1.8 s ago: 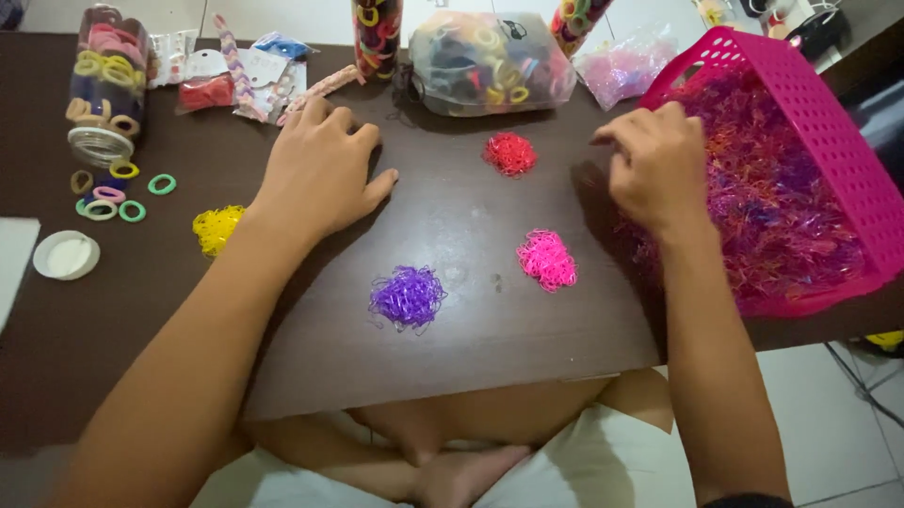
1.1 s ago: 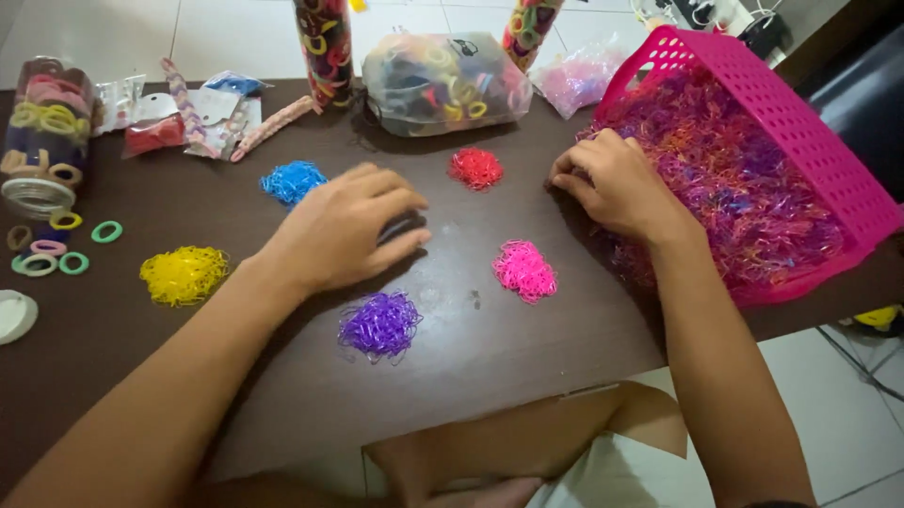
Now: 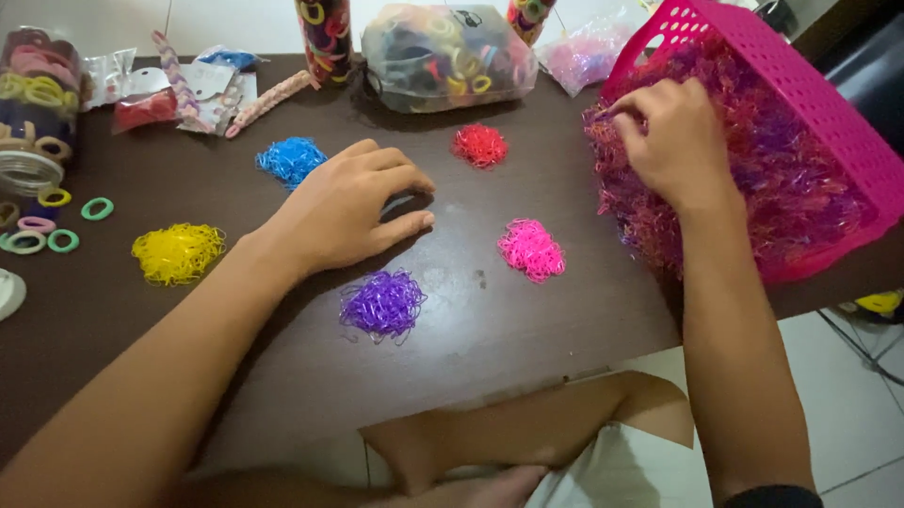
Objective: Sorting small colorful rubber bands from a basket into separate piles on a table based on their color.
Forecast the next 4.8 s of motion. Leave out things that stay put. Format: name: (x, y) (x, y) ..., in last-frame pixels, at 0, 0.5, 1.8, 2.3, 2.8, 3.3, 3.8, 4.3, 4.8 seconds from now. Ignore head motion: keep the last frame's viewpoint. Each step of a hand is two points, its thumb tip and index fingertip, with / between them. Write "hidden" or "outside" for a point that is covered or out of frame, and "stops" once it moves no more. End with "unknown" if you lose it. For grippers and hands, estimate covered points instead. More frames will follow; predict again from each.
small pink rubber band: hidden hidden hidden hidden hidden hidden (558, 174) (527, 202) (490, 236)
right hand: (622, 119)/(620, 111) (600, 175)/(599, 154) (569, 180)/(571, 170) (628, 152)/(609, 146) (610, 222)/(594, 210) (581, 180)/(580, 179) (570, 177)/(574, 164) (540, 201)/(539, 205) (528, 213)/(498, 237)

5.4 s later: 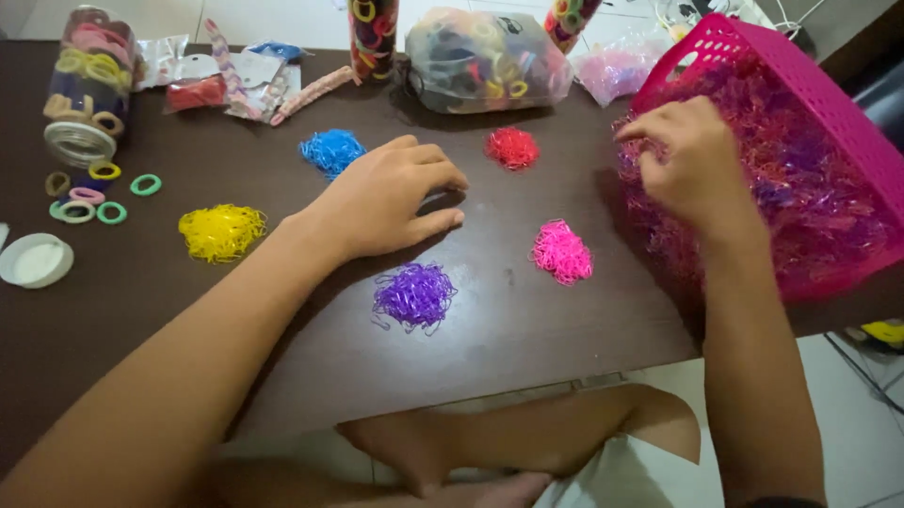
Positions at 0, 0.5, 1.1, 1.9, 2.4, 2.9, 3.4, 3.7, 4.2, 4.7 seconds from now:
small purple rubber band: hidden hidden hidden hidden (560, 187) (569, 187) (566, 186) (555, 183) (498, 217) (490, 231)
left hand: (453, 217)/(455, 189) (454, 220)/(456, 193) (456, 218)/(458, 192) (459, 222)/(456, 194) (456, 224)/(456, 194) (456, 223)/(456, 193) (456, 223)/(456, 194) (454, 223)/(453, 195) (488, 229)/(481, 220) (480, 235)/(476, 229)
right hand: (646, 153)/(619, 139) (622, 171)/(626, 158) (639, 160)/(631, 150) (603, 172)/(601, 159) (569, 184)/(572, 176) (580, 189)/(589, 179) (601, 182)/(619, 167) (566, 186)/(569, 175) (504, 219)/(497, 208) (530, 193)/(527, 180)

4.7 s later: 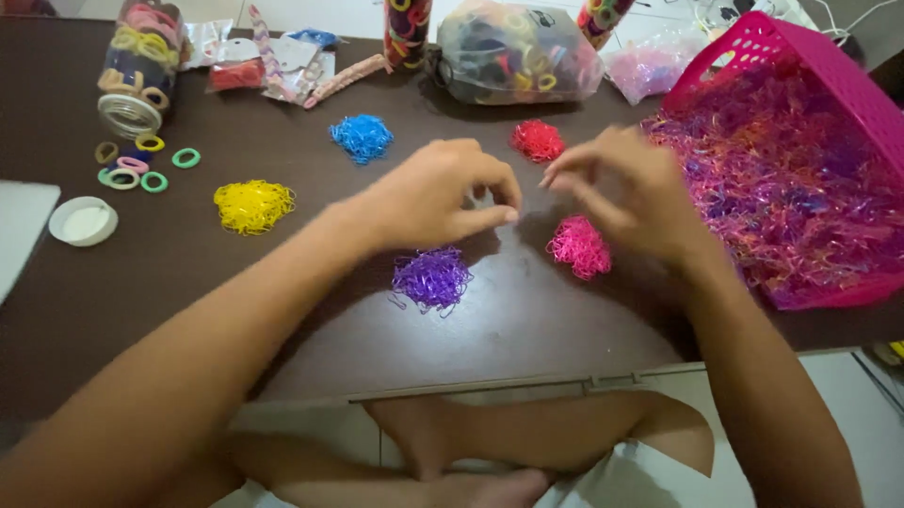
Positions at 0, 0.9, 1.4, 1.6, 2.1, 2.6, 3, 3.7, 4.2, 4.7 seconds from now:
small purple rubber band: (516, 219) (462, 243) (466, 252) hidden hidden hidden hidden hidden hidden hidden
small yellow rubber band: hidden hidden (583, 152) (536, 181) (504, 209) (261, 174) hidden hidden hidden hidden
left hand: (506, 221)/(502, 215) (460, 245)/(457, 244) (466, 247)/(465, 240) (501, 213)/(502, 192) (484, 206)/(479, 207) (235, 175)/(231, 158) (329, 162)/(312, 151) (397, 96)/(396, 74) (376, 89)/(374, 71) (390, 103)/(385, 81)
right hand: (559, 182)/(557, 169) (619, 158)/(624, 147) (591, 161)/(585, 151) (550, 185)/(544, 175) (522, 206)/(520, 201) (591, 152)/(584, 145) (681, 104)/(674, 100) (646, 168)/(642, 152) (652, 157)/(650, 142) (667, 143)/(668, 134)

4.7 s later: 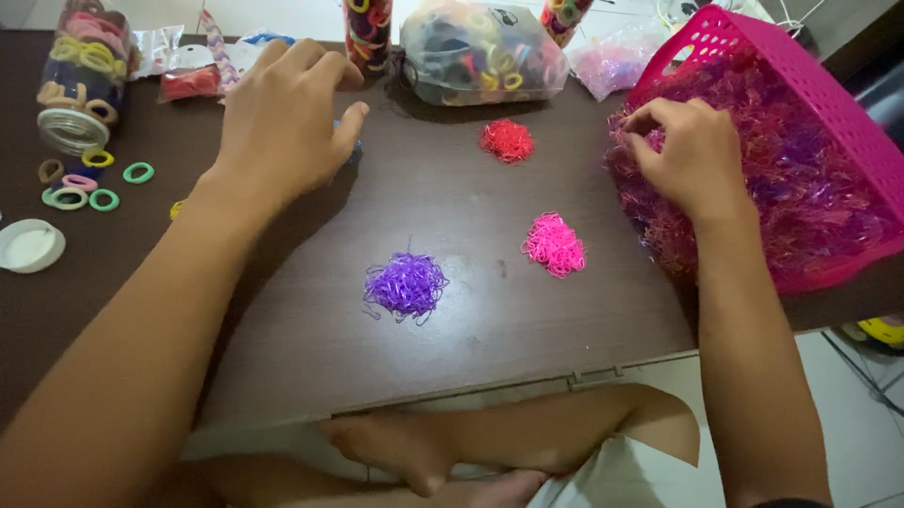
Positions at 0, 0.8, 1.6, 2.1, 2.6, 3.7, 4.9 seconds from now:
right hand: (636, 136)/(636, 128) (637, 156)/(644, 147) (605, 139)/(614, 128) (624, 126)/(627, 119) (599, 134)/(608, 123) (621, 165)/(618, 147) (669, 133)/(667, 127)

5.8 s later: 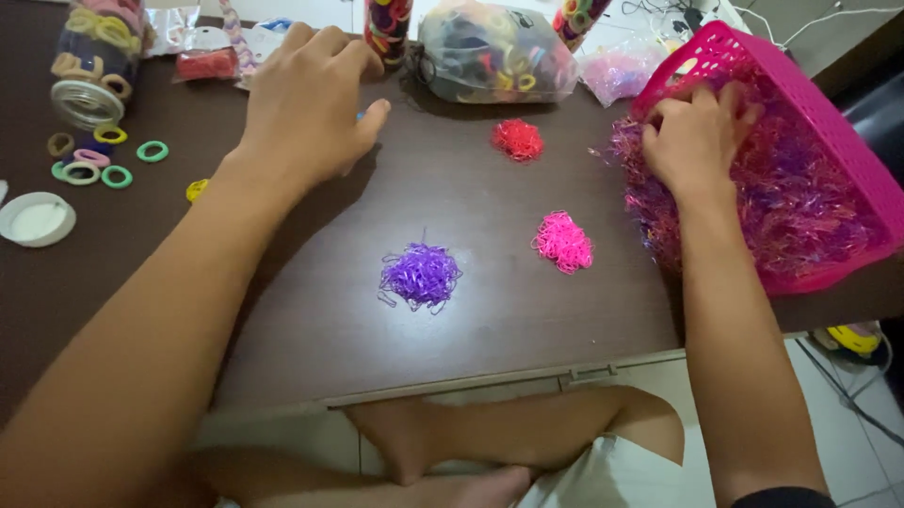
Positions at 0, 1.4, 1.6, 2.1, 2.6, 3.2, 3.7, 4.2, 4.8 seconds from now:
small blue rubber band: hidden (608, 140) (583, 136) (510, 187) hidden hidden hidden hidden hidden
left hand: (374, 97)/(368, 71) (376, 94)/(369, 65) (410, 112)/(408, 84) (499, 193)/(489, 184) (416, 105)/(420, 102) (327, 87)/(329, 83) (433, 158)/(435, 131) (438, 178)/(442, 159) (436, 180)/(439, 159)
right hand: (650, 124)/(656, 115) (614, 140)/(615, 136) (592, 141)/(584, 134) (510, 184)/(517, 170) (569, 137)/(564, 129) (624, 139)/(625, 121) (606, 142)/(618, 133) (618, 142)/(627, 134) (600, 151)/(611, 148)

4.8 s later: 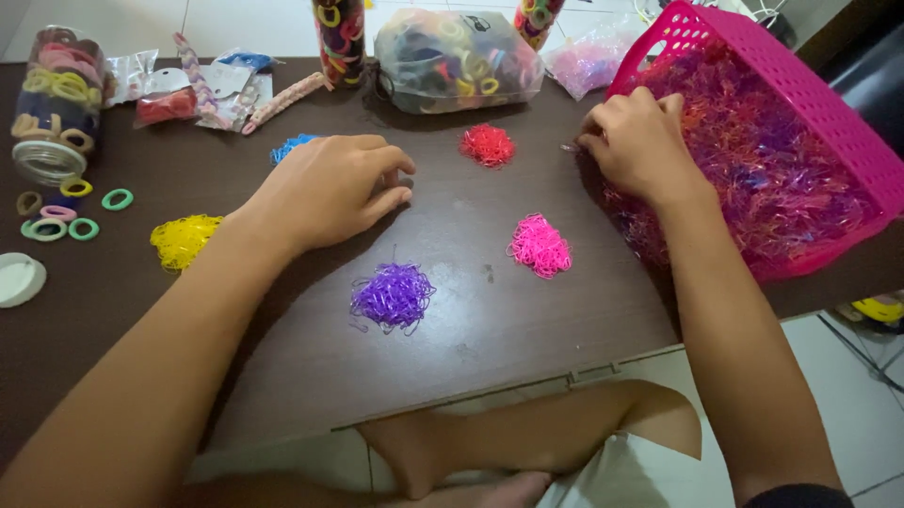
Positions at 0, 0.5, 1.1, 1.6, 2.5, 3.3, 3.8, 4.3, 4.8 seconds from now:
small red rubber band: hidden hidden hidden hidden (590, 169) (580, 159) (556, 99) hidden hidden
right hand: (579, 140)/(591, 135) (582, 153)/(586, 143) (591, 137)/(593, 129) (580, 159)/(584, 150) (594, 180)/(595, 166) (591, 163)/(590, 155) (572, 102)/(562, 97) (574, 187)/(564, 173) (626, 140)/(618, 132)

